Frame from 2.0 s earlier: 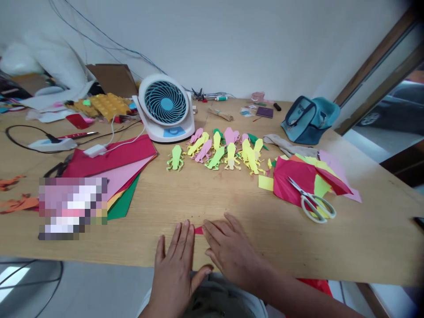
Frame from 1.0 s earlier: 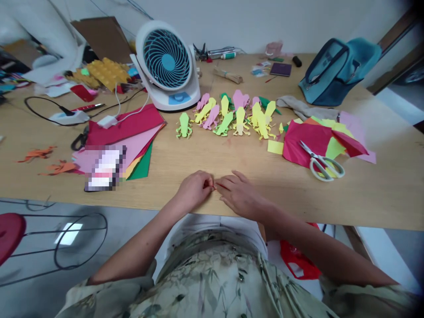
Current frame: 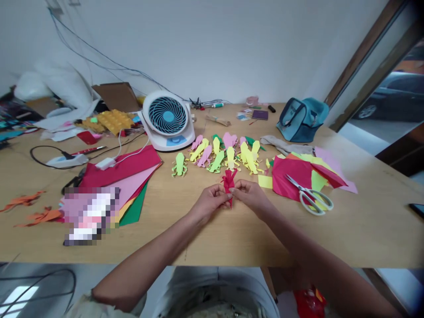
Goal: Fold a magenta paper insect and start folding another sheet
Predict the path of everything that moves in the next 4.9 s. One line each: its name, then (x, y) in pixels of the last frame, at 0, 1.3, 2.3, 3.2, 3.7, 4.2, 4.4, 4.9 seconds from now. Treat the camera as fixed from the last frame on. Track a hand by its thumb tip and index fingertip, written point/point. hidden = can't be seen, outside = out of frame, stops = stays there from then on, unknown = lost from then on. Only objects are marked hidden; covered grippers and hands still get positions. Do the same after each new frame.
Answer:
magenta paper insect: (229, 185) (226, 193) (230, 187) (223, 187) stops
left hand: (238, 194)/(227, 197) (223, 192)/(217, 193) (229, 193)/(231, 185) (227, 190)/(223, 191) (230, 193)/(224, 196) (229, 192)/(226, 193) (229, 192)/(226, 194) (228, 192)/(222, 196)
right hand: (227, 189)/(233, 194) (220, 193)/(226, 199) (227, 186)/(229, 190) (224, 190)/(227, 190) (227, 186)/(232, 190) (229, 185)/(233, 184) stops

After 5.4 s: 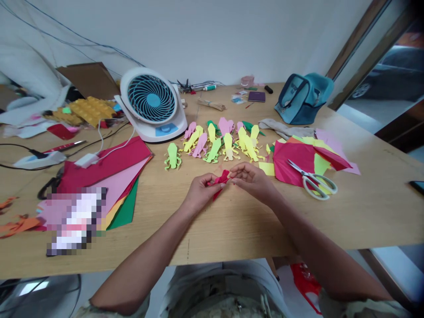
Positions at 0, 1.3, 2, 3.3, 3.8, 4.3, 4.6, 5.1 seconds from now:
magenta paper insect: (222, 180) (222, 180) (224, 182) (224, 193) (226, 193) (222, 180) (227, 182) (226, 179)
left hand: (228, 184)/(220, 188) (226, 185)/(220, 189) (227, 186)/(221, 190) (236, 198)/(222, 200) (237, 197)/(224, 200) (229, 183)/(221, 187) (222, 184)/(225, 183) (220, 182)/(221, 182)
right hand: (230, 181)/(230, 174) (234, 181)/(232, 181) (236, 182)/(230, 181) (225, 186)/(223, 187) (230, 180)/(227, 177) (224, 183)/(227, 182) (225, 183)/(225, 178) (227, 182)/(224, 177)

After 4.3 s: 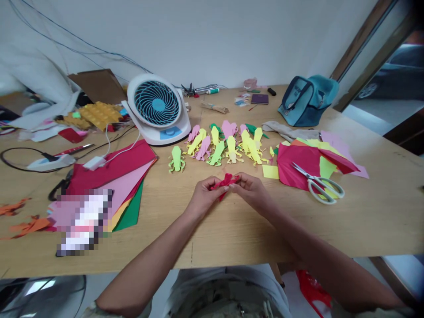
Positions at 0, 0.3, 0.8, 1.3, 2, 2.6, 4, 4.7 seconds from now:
left hand: (232, 187)/(225, 190) (226, 187)/(228, 187) (223, 185)/(225, 185) (232, 186)/(223, 185) (232, 185)/(225, 188) (232, 186)/(224, 187) (229, 183)/(224, 189) (224, 180)/(220, 183)
right hand: (227, 186)/(230, 186) (228, 187)/(229, 181) (231, 186)/(228, 180) (229, 187)/(228, 184) (229, 185)/(232, 188) (226, 190)/(229, 188) (226, 186)/(223, 190) (231, 184)/(228, 192)

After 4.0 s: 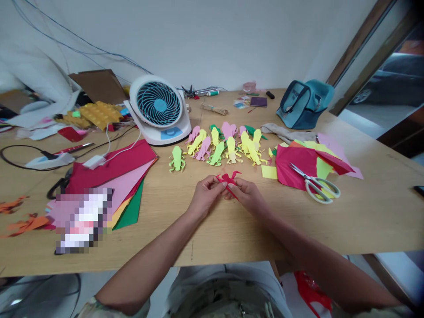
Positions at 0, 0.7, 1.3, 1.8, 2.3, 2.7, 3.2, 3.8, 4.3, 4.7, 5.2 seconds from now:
left hand: (230, 182)/(224, 188) (224, 178)/(221, 182) (223, 183)/(219, 187) (221, 181)/(222, 177) (223, 180)/(221, 183) (224, 179)/(218, 187) (227, 180)/(223, 181) (229, 184)/(226, 181) (229, 182)/(225, 181) (227, 181)/(224, 184) (226, 183)/(222, 189)
right hand: (226, 185)/(223, 189) (231, 183)/(228, 191) (228, 188)/(228, 195) (229, 183)/(229, 194) (229, 184)/(228, 194) (227, 185)/(228, 193) (229, 183)/(229, 193) (230, 184)/(229, 192) (230, 182)/(231, 192) (228, 184)/(229, 191) (230, 188)/(231, 196)

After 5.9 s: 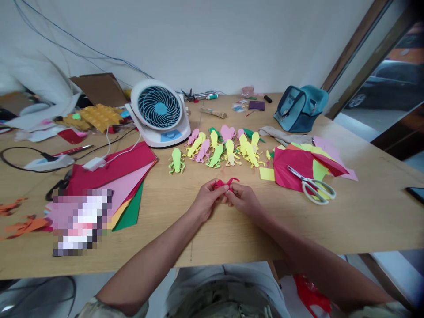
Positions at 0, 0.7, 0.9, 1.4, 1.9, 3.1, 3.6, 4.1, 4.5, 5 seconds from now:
magenta paper insect: (223, 185) (223, 191) stops
right hand: (224, 192)/(224, 200) (231, 187)/(228, 188) (227, 189)/(223, 187) (229, 189)/(228, 191) (228, 186)/(233, 183) (230, 185)/(228, 183) (230, 185)/(231, 187) (232, 185)/(228, 184) (231, 186)/(228, 184) (229, 184)/(228, 179)

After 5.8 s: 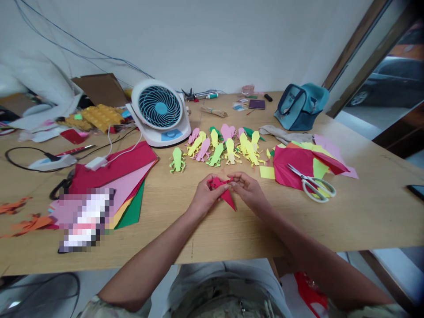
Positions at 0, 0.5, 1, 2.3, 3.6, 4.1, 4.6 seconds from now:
left hand: (231, 184)/(222, 183) (231, 185)/(221, 177) (224, 179)/(222, 173) (224, 179)/(221, 181) (219, 183)/(217, 183) (228, 182)/(219, 182) (232, 184)/(224, 183)
right hand: (228, 183)/(228, 178) (229, 181)/(231, 182) (231, 181)/(232, 180) (229, 183)/(230, 181) (229, 185)/(226, 183) (234, 176)/(232, 186) (232, 176)/(232, 183)

